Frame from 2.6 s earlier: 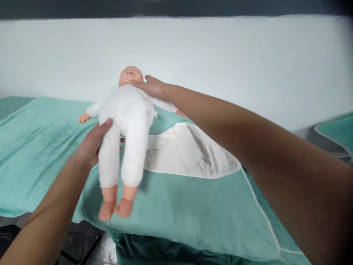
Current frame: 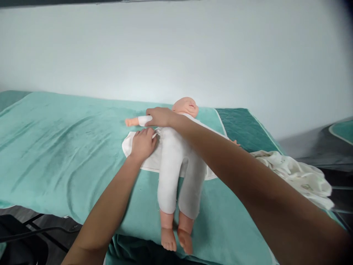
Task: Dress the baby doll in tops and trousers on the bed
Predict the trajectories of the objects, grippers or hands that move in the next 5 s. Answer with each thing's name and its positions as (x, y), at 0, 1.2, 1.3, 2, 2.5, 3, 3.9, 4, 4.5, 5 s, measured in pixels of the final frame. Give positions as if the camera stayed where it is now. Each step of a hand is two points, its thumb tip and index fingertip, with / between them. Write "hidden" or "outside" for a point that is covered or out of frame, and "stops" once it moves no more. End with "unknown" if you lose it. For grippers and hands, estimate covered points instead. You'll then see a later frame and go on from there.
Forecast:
baby doll with white cloth body: (179, 151) (183, 159) (183, 159) (183, 151) (178, 146) (178, 147) (172, 147) (171, 148) (170, 149) (174, 150)
white printed baby top: (153, 156) (153, 145) (153, 145) (162, 151) (156, 138) (155, 137) (149, 141) (150, 139) (162, 133) (162, 141)
left hand: (154, 136)/(153, 136) (140, 115)/(139, 124) (146, 120)/(145, 126) (169, 124)/(163, 129) (178, 122)/(166, 127) (126, 144)/(122, 131) (159, 117)/(159, 114) (164, 112)/(169, 110) (149, 148)/(157, 136) (156, 173)/(157, 174)
right hand: (147, 125)/(149, 119) (151, 125)/(151, 125) (154, 123)/(152, 123) (207, 132)/(209, 129) (199, 129)/(201, 122) (197, 129)/(200, 123) (196, 132)/(198, 122) (194, 133)/(196, 122) stops

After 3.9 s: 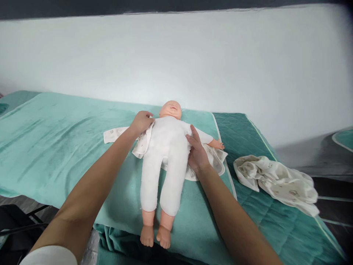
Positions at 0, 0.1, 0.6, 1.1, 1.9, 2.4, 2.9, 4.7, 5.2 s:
baby doll with white cloth body: (167, 149) (166, 149) (166, 151) (168, 152) (168, 153) (169, 154) (171, 156) (159, 152) (162, 155)
white printed baby top: (143, 141) (143, 140) (152, 134) (153, 141) (153, 145) (155, 154) (149, 133) hidden (193, 154)
left hand: (154, 120)/(155, 116) (158, 115)/(163, 114) (141, 147)/(149, 137) (146, 171)/(148, 173) (141, 176)/(143, 172) (162, 128)/(163, 125) (200, 130)/(204, 125) (176, 130)/(181, 130) (193, 135)/(194, 129)
right hand: (186, 135)/(191, 126) (184, 136)/(189, 126) (182, 137)/(188, 127) (182, 137)/(189, 127) (183, 136)/(190, 127) (184, 136)/(190, 127) (183, 140)/(179, 130) unknown

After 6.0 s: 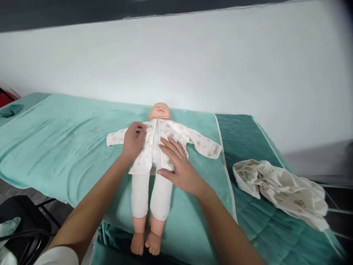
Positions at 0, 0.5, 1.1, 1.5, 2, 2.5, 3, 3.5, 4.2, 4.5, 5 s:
baby doll with white cloth body: (156, 153) (156, 153) (156, 153) (156, 153) (156, 153) (156, 153) (156, 153) (156, 153) (156, 153) (161, 158) (161, 144)
white printed baby top: (157, 144) (154, 145) (159, 145) (157, 147) (156, 147) (162, 148) (165, 148) (164, 148) (164, 147) (163, 148) (165, 134)
left hand: (143, 130)/(145, 129) (134, 178)/(133, 165) (136, 173)/(140, 170) (137, 178)/(140, 174) (144, 179)/(149, 175) (118, 150)/(117, 138) (109, 143)/(111, 132) (106, 147)/(110, 135) (131, 151)/(133, 148) (140, 139)/(148, 139) (148, 125)/(155, 125)
right hand: (157, 171)/(157, 146) (167, 175)/(174, 151) (181, 173)/(183, 157) (180, 171)/(181, 161) (173, 169)/(168, 166) (199, 150)/(205, 136) (212, 141)/(207, 129) (223, 136)/(225, 136) (190, 147)/(189, 151) (183, 142)/(179, 140) (185, 131)/(180, 128)

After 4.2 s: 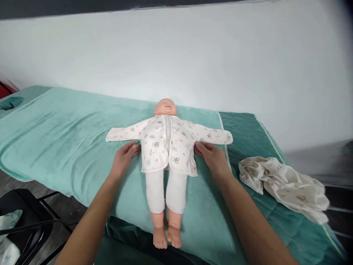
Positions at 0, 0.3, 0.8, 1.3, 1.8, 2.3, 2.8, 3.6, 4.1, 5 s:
baby doll with white cloth body: (167, 152) (167, 152) (166, 140) stops
white printed baby top: (168, 143) (168, 143) (169, 130) (170, 129) (170, 129) (166, 129) (181, 137) hidden hidden hidden
white printed baby trousers: (285, 185) (285, 185) (285, 185) (285, 185) (268, 173) (208, 188) (221, 192) (217, 228) (150, 207) (148, 198)
left hand: (136, 145)/(138, 143) (146, 134)/(152, 134) (153, 120)/(160, 120) (125, 128)/(124, 126) (158, 159)/(160, 145) (157, 148)/(158, 139) (126, 139)/(122, 136) (204, 249)/(217, 208) unknown
right hand: (195, 143)/(193, 147) (188, 137)/(183, 136) (190, 127)/(184, 124) (226, 150)/(226, 147) (274, 187)/(281, 189) (218, 170)/(214, 154) (194, 144)/(195, 144) (203, 223)/(201, 212) unknown

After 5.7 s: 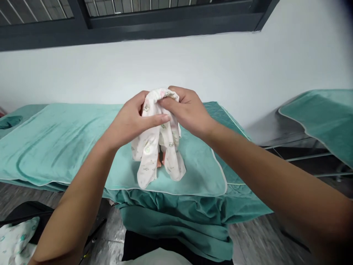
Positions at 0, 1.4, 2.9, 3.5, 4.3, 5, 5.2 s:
white printed baby trousers: (159, 132) (165, 141) (165, 168) (164, 168) (163, 156) (164, 142) (162, 144)
left hand: (170, 116)/(161, 104) (163, 130)/(164, 125) (168, 151)/(167, 150) (173, 154)/(171, 154) (172, 136)/(168, 140) (167, 125)/(164, 126) (168, 127)/(164, 130)
right hand: (155, 98)/(166, 108) (165, 110)/(164, 115) (169, 159)/(166, 160) (171, 155)/(168, 155) (176, 139)/(177, 140) (174, 126)/(176, 127) (174, 126)/(176, 128)

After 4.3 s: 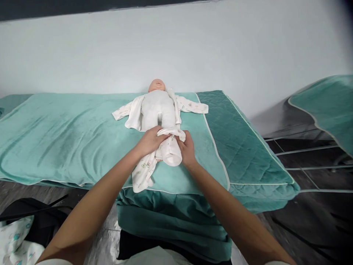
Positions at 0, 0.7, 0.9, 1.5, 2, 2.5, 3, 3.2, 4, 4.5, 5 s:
white printed baby trousers: (160, 153) (161, 136) (159, 137) (154, 139) (157, 139) (154, 142) (159, 138) (157, 138) (161, 135) (160, 137) (161, 134)
left hand: (170, 132)/(165, 137) (164, 119)/(161, 120) (165, 122)/(161, 124) (151, 122)/(149, 126) (156, 134)/(157, 126) (152, 124)/(149, 124) (158, 131)/(156, 125) (150, 127)/(149, 123) (158, 134)/(155, 122) (154, 126)/(151, 124) (155, 127)/(155, 123)
right hand: (175, 135)/(176, 136) (172, 119)/(175, 121) (172, 120)/(175, 121) (158, 125)/(158, 123) (159, 118)/(163, 118) (154, 133)/(151, 132) (156, 121)/(155, 121) (153, 127)/(150, 126) (156, 120)/(156, 119) (154, 133)/(151, 132) (153, 124)/(152, 123)

